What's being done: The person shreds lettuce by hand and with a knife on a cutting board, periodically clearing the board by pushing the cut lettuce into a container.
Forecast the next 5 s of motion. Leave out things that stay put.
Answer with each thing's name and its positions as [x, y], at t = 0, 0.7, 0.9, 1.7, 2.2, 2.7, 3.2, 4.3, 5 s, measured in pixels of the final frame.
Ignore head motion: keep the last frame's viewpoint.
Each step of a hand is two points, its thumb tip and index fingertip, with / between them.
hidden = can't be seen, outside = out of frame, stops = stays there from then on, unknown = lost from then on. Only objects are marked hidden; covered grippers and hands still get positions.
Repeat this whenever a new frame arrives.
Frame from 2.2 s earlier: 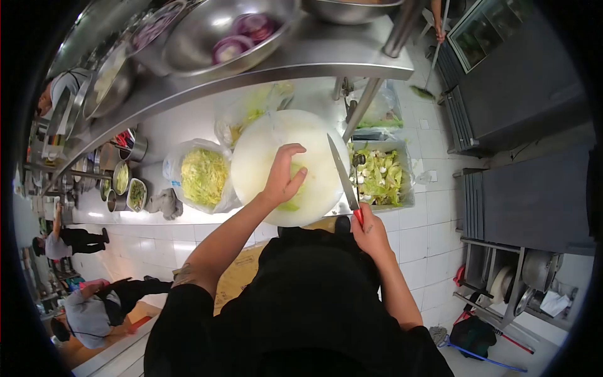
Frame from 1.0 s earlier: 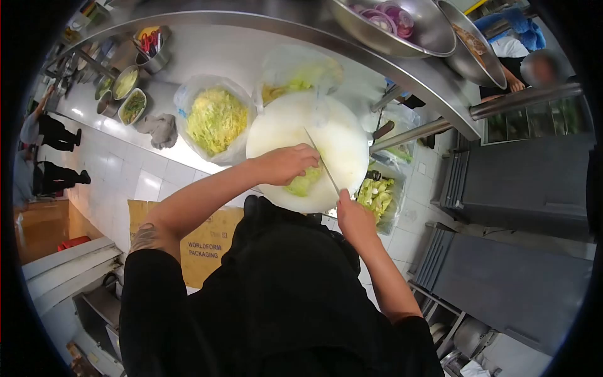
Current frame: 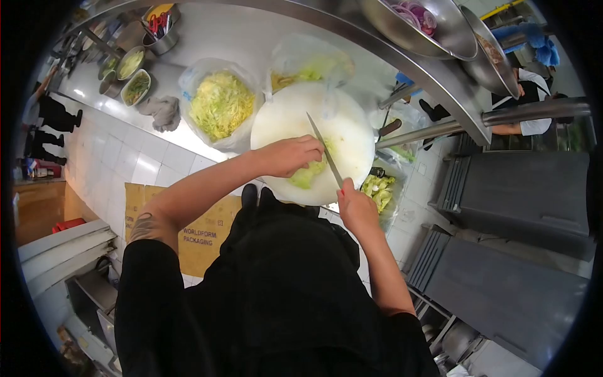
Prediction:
red-handled kitchen knife: [329, 156] [331, 163] [323, 151] [331, 169] [320, 153] [323, 165] [317, 155] [319, 160] [314, 158]
left hand: [303, 166]/[317, 162] [304, 166]/[317, 162] [304, 165]/[316, 161] [304, 167]/[314, 162] [304, 168]/[312, 163] [304, 167]/[311, 163] [303, 167]/[311, 164] [303, 170]/[308, 164] [301, 174]/[305, 168]
right hand: [339, 193]/[346, 189] [342, 199]/[350, 197] [331, 187]/[339, 185] [340, 203]/[348, 200] [330, 186]/[338, 184] [332, 198]/[341, 196] [327, 186]/[337, 185] [329, 193]/[339, 191] [327, 190]/[335, 185]

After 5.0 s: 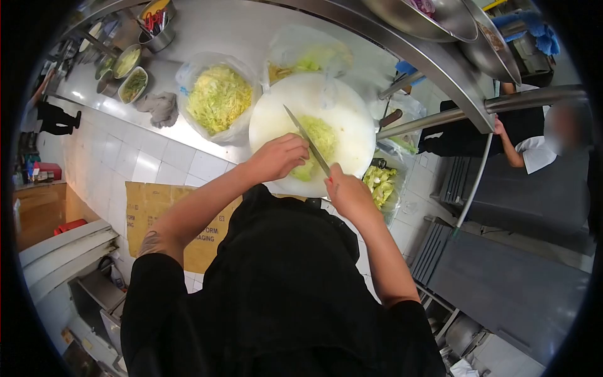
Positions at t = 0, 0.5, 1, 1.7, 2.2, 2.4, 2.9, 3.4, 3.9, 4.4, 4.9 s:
red-handled kitchen knife: [314, 149] [312, 152] [316, 158] [312, 155] [319, 155] [318, 161] [302, 145] [312, 154] [310, 154] [301, 146] [308, 155]
right hand: [328, 181]/[336, 175] [322, 182]/[330, 179] [332, 193]/[339, 188] [325, 185]/[332, 180] [333, 189]/[341, 186] [335, 194]/[342, 190] [322, 175]/[329, 171] [330, 184]/[337, 178] [330, 188]/[337, 183] [321, 175]/[327, 170] [326, 187]/[333, 181]

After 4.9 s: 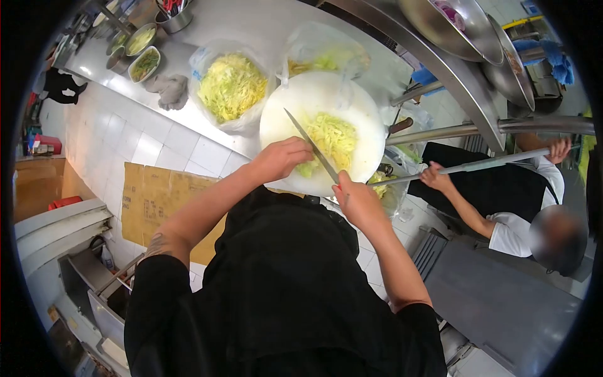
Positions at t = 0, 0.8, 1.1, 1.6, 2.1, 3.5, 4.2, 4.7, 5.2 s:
red-handled kitchen knife: [318, 154] [322, 161] [316, 153] [308, 150] [328, 161] [318, 154] [323, 158] [318, 158] [314, 151]
bunch of lettuce leaves: [327, 143] [327, 144] [327, 142] [328, 142] [339, 142] stops
right hand: [333, 187]/[341, 182] [339, 195]/[347, 190] [332, 187]/[341, 183] [322, 183]/[330, 180] [341, 196]/[349, 192] [330, 188]/[339, 184] [334, 192]/[344, 190] [328, 191]/[337, 190] [324, 183]/[334, 181]

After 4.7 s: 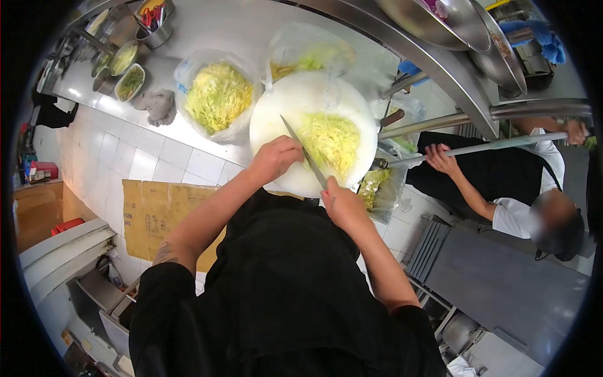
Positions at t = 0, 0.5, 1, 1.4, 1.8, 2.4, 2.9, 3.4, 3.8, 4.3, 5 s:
red-handled kitchen knife: [310, 160] [305, 153] [310, 153] [321, 162] [375, 196] [353, 192] [322, 191] [325, 195] [232, 138] [291, 176] [418, 211]
bunch of lettuce leaves: [328, 142] [327, 142] [329, 142] [331, 139] [331, 139] [331, 147] [335, 153] [344, 149] [232, 71] [219, 86] hidden
left hand: [297, 159]/[299, 159] [295, 158]/[297, 159] [295, 161]/[298, 160] [340, 202]/[352, 181] [309, 169]/[310, 130] [328, 152]/[332, 112] [335, 173]/[351, 145] [352, 166]/[356, 156] [242, 82]/[238, 66] [227, 107]/[231, 76] [172, 184]/[178, 176]
right hand: [324, 193]/[332, 191] [319, 185]/[328, 181] [323, 185]/[331, 179] [346, 199]/[358, 188] [389, 232]/[395, 212] [346, 215]/[351, 202] [308, 206]/[312, 203] [309, 209]/[313, 206] [223, 151]/[229, 144] [290, 218]/[296, 202] [403, 244]/[406, 237]

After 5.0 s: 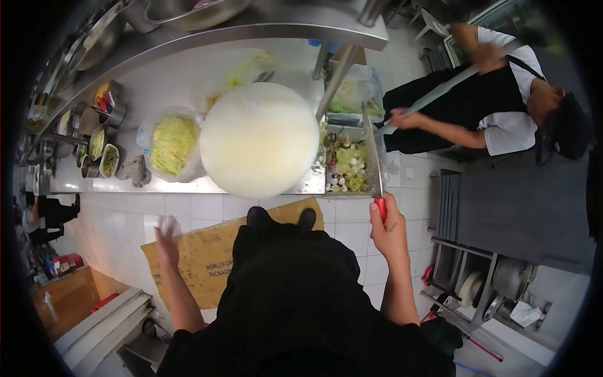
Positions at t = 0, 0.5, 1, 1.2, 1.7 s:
red-handled kitchen knife: [375, 165] [367, 192] [279, 186] [274, 187] [272, 171]
chunk of lettuce: hidden hidden [233, 90] [231, 84] [227, 69]
left hand: [163, 228]/[168, 220] [210, 221]/[210, 220] [239, 79]/[241, 72] [251, 81]/[251, 74] [224, 58]/[226, 58]
right hand: [372, 206]/[376, 197] [362, 224]/[367, 218] [283, 223]/[289, 214] [274, 227]/[282, 217] [284, 204]/[289, 193]

